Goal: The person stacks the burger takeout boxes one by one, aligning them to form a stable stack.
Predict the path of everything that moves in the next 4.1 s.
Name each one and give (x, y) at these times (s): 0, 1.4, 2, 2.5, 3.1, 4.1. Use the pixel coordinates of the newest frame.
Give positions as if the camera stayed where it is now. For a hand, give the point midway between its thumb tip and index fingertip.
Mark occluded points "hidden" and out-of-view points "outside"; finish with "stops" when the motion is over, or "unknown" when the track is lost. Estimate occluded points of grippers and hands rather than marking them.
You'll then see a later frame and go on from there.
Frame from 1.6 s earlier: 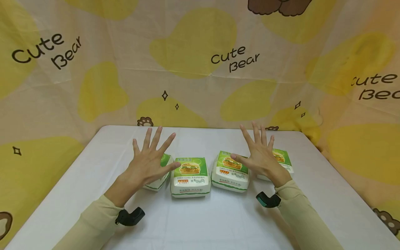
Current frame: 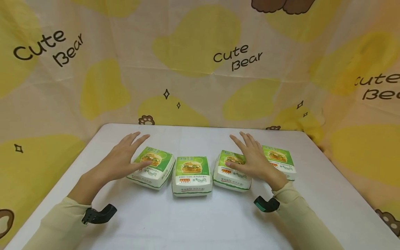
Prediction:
green and white burger box: (151, 168) (153, 167) (150, 160) (150, 158) (146, 165) (146, 165)
left hand: (148, 149) (145, 162) (141, 156) (135, 156) stops
right hand: (227, 149) (223, 153) (224, 153) (210, 155) (198, 166) (192, 170)

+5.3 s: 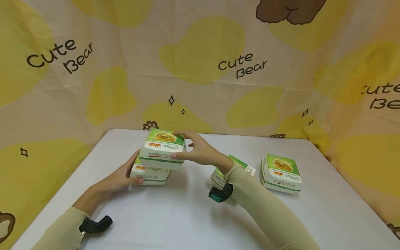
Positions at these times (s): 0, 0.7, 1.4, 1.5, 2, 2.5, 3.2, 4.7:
green and white burger box: (163, 148) (152, 151) stops
left hand: (140, 164) (142, 169) (142, 171) (142, 170) (142, 170) (139, 169) (126, 160) (117, 136)
right hand: (170, 145) (157, 149) (153, 150) (153, 150) (160, 147) (185, 148) (218, 153) (228, 169)

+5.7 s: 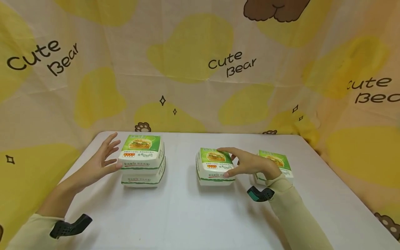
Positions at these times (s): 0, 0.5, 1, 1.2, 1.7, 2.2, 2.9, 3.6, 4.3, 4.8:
green and white burger box: (215, 166) (211, 154) (210, 152) (210, 153) (208, 151) (210, 142) (186, 132) (155, 128) (140, 132) (138, 135)
left hand: (117, 148) (119, 150) (119, 150) (119, 150) (121, 152) (121, 153) (122, 154) (123, 154) (127, 156) (128, 156)
right hand: (218, 162) (215, 153) (215, 151) (214, 152) (213, 150) (214, 141) (191, 131) (161, 126) (143, 129) (144, 132)

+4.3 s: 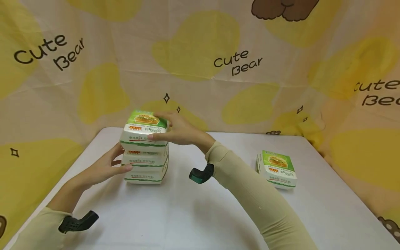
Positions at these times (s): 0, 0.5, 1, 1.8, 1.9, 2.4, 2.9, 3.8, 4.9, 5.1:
left hand: (131, 152) (131, 153) (131, 153) (129, 152) (129, 152) (128, 150) (121, 145) (111, 137) (113, 131) (116, 130)
right hand: (148, 125) (148, 129) (149, 129) (151, 128) (152, 127) (156, 126) (165, 123) (201, 133) (266, 142) (271, 148)

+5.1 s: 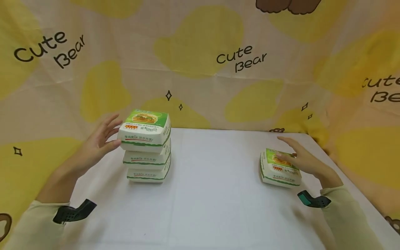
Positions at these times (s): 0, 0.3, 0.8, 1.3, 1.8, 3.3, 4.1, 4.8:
green and white burger box: (280, 167) (280, 167) (280, 167) (280, 168) (276, 161) (244, 139) (207, 117) (188, 104)
left hand: (117, 128) (118, 128) (119, 129) (119, 130) (119, 129) (124, 131) stops
right hand: (276, 147) (281, 150) (282, 162) (281, 163) (279, 155) (249, 135) (214, 112) (192, 98)

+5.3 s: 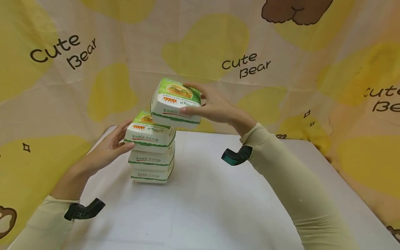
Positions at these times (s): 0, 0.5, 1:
green and white burger box: (176, 103) (158, 106) (151, 110)
right hand: (178, 97) (160, 100) (152, 102)

